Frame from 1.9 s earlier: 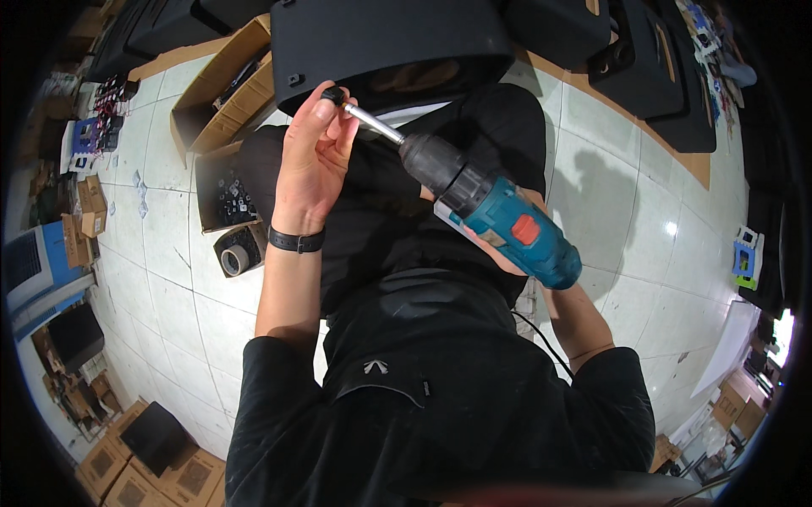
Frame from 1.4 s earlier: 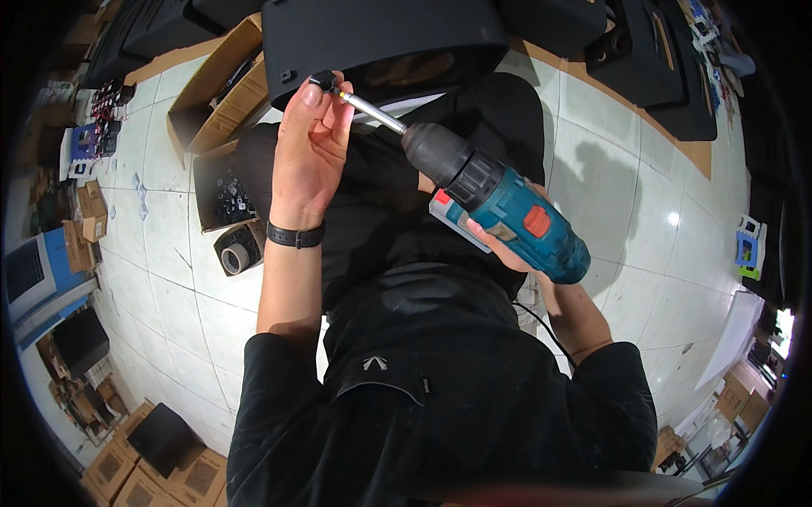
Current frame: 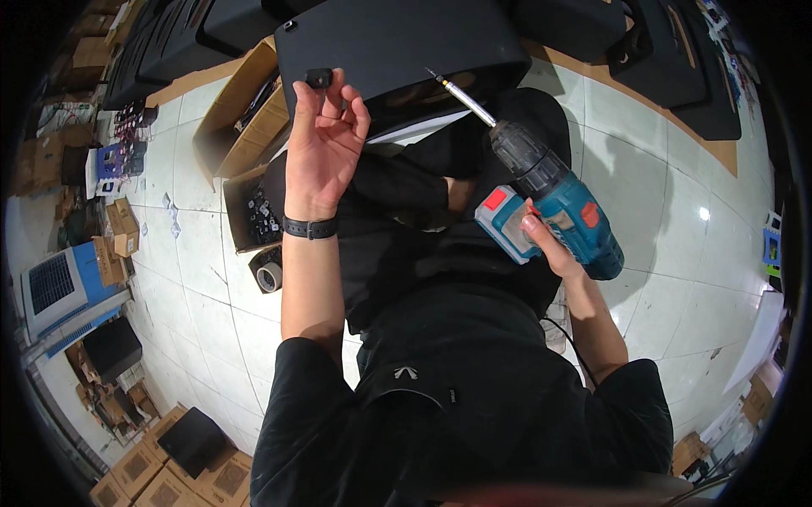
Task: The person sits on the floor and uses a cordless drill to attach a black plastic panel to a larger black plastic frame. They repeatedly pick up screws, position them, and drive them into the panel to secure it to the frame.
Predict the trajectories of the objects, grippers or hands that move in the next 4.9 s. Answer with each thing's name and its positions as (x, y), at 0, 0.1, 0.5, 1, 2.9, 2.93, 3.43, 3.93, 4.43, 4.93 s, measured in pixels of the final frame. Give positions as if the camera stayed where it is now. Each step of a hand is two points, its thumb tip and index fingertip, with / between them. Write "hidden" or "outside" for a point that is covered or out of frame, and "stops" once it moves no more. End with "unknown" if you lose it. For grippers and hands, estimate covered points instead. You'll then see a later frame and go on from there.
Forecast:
teal cordless drill: (558, 200) (559, 198) (561, 184) (607, 148) (585, 204) (583, 208) (474, 231) (462, 200) (412, 55) outside
small black plastic foot: (318, 77) (320, 76) (343, 58) hidden (500, 45) stops
screwdriver bit with yellow ring: (443, 80) (445, 79) (441, 64) (488, 10) (478, 101) (474, 104) (343, 212) (257, 244) (276, 238) (288, 201)
left hand: (285, 90)/(326, 76) (289, 87)/(326, 75) (330, 59)/(333, 50) (448, 48)/(448, 36) (476, 103)/(485, 90) (467, 106)/(475, 95) (338, 219)/(339, 211) (257, 254)/(251, 242) (272, 241)/(269, 236) (288, 206)/(277, 201)
right hand: (528, 215)/(528, 203) (527, 213)/(527, 203) (526, 199)/(526, 184) (560, 168)/(566, 155) (558, 226)/(570, 205) (557, 230)/(569, 207) (489, 244)/(488, 219) (479, 236)/(476, 195) (395, 87)/(399, 48) outside

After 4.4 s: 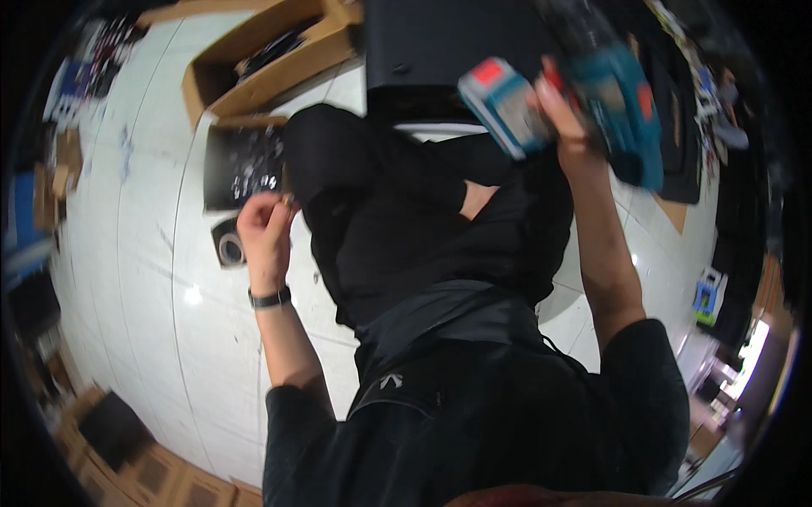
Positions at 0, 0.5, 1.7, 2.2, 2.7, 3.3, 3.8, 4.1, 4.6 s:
teal cordless drill: (603, 95) (545, 9) (492, 13) stops
screwdriver bit with yellow ring: (289, 200) (355, 156) hidden hidden hidden hidden hidden hidden hidden
left hand: (284, 203)/(281, 196) (351, 162)/(342, 152) (395, 173)/(392, 166) (204, 237)/(221, 245) (234, 269)/(232, 271) (267, 243)/(262, 244) (261, 237)/(255, 236) (255, 256)/(250, 255) (265, 265)/(260, 267)
right hand: (537, 95)/(540, 65) outside (458, 169)/(454, 171) (425, 144)/(418, 139) (403, 152)/(394, 145) (388, 141)/(406, 140) (381, 159)/(389, 154) (371, 140)/(381, 142) (395, 130)/(382, 138)

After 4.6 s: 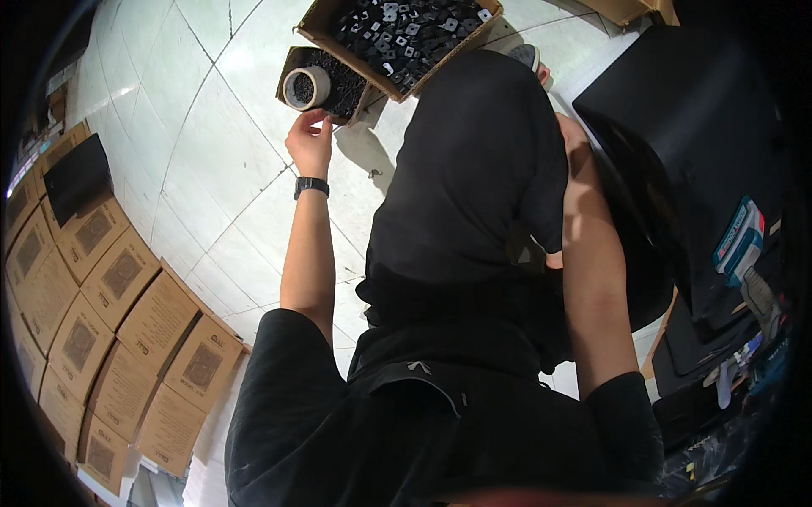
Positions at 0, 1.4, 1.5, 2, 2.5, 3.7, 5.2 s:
screwdriver bit with yellow ring: hidden hidden hidden hidden hidden (570, 301) (551, 418)
left hand: (328, 116)/(320, 113) (353, 102)/(361, 101) (353, 103)/(361, 99) (353, 101)/(360, 96) (310, 87)/(308, 81) (332, 86)/(338, 61) (540, 412)/(557, 409)
right hand: (565, 105)/(546, 95) (559, 103)/(542, 104) (556, 104)/(540, 106) (559, 110)/(548, 112) (593, 172)/(591, 174) (569, 315)/(576, 294) (545, 425)/(552, 426)

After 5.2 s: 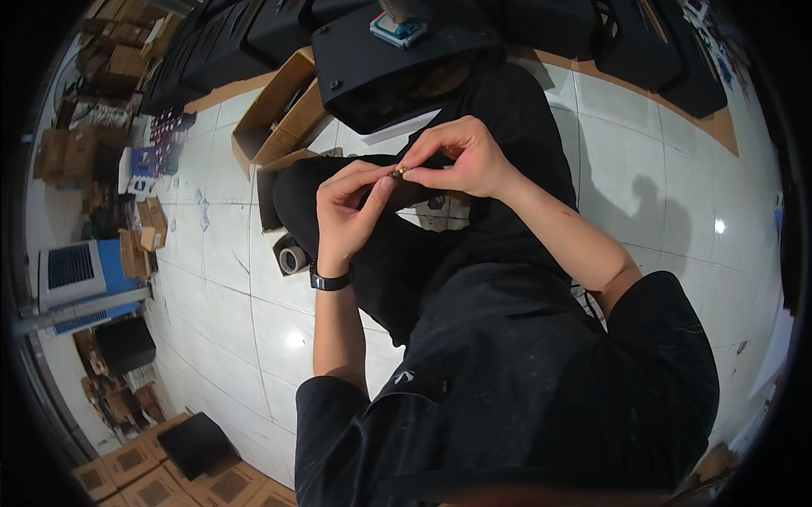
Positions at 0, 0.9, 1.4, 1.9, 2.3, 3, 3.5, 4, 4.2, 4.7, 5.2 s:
teal cordless drill: (398, 18) outside (418, 22) (486, 79) (518, 103) (541, 164) (529, 119) (562, 77) (581, 61) (579, 40) (567, 30)
screwdriver bit with yellow ring: (400, 170) hidden hidden (326, 48) (339, 60) (359, 113) (387, 75) (408, 49) (447, 23) (483, 27) (482, 28)
left hand: (389, 179)/(394, 165) (309, 121)/(315, 115) (247, 108)/(255, 103) (304, 50)/(314, 45) (321, 60)/(332, 54) (346, 110)/(355, 106) (349, 82)/(360, 81) (415, 42)/(420, 23) (471, 54)/(459, 31) (482, 49)/(475, 40) (482, 51)/(477, 41)
right hand: (412, 177)/(408, 168) (390, 32)/outside (405, 55)/(385, 44) (474, 113)/(454, 90) (492, 138)/(473, 111) (523, 191)/(513, 138) (517, 146)/(502, 97) (542, 117)/(532, 96) (565, 96)/(560, 82) (575, 66)/(568, 54) (569, 55)/(564, 48)

